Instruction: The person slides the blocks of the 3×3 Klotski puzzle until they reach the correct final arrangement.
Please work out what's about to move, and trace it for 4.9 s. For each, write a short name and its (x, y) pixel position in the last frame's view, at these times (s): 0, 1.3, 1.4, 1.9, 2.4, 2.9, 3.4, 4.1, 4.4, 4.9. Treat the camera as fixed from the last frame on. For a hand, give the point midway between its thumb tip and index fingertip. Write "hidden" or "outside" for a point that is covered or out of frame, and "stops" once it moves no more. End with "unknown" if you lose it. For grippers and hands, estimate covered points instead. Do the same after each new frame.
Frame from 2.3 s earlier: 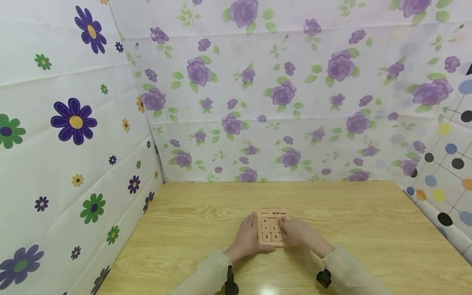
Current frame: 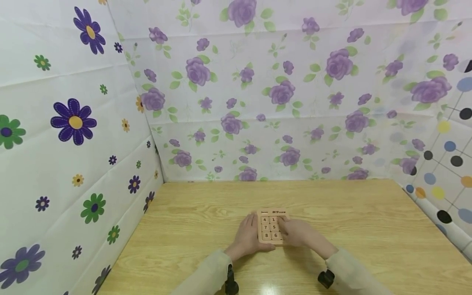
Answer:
right hand: (275, 223) (279, 232) (279, 231) (278, 225) (279, 227) (283, 236) (282, 241) (280, 237) stops

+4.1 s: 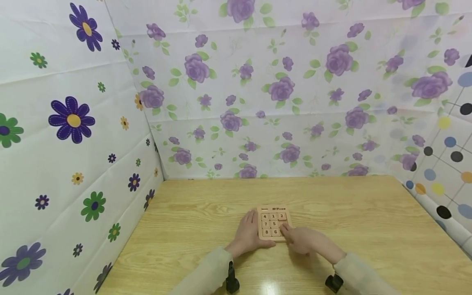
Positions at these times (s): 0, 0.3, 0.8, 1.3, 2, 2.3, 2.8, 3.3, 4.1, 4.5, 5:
wooden number 6 tile: (275, 232) (275, 232) (275, 232) (275, 232) (275, 232) (276, 232) (276, 232) (279, 232) (284, 232) stops
right hand: (280, 233) (280, 233) (279, 230) (279, 229) (278, 236) (276, 238) (275, 239) (278, 240) (284, 239) (278, 237) (268, 239)

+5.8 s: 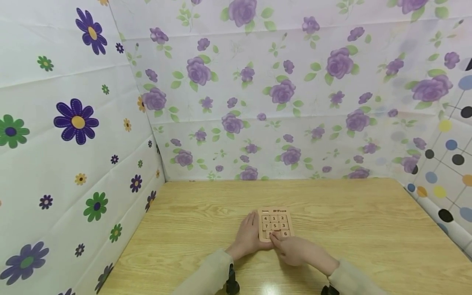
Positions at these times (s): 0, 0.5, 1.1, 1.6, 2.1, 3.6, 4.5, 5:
right hand: (271, 242) (273, 243) (274, 242) (277, 243) (277, 242) (263, 231) stops

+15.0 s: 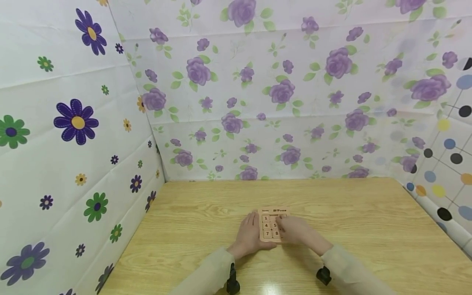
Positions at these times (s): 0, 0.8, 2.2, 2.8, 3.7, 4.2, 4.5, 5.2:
right hand: (273, 222) (275, 222) (270, 223) (268, 224) (276, 224) (281, 230) (280, 229) (279, 225)

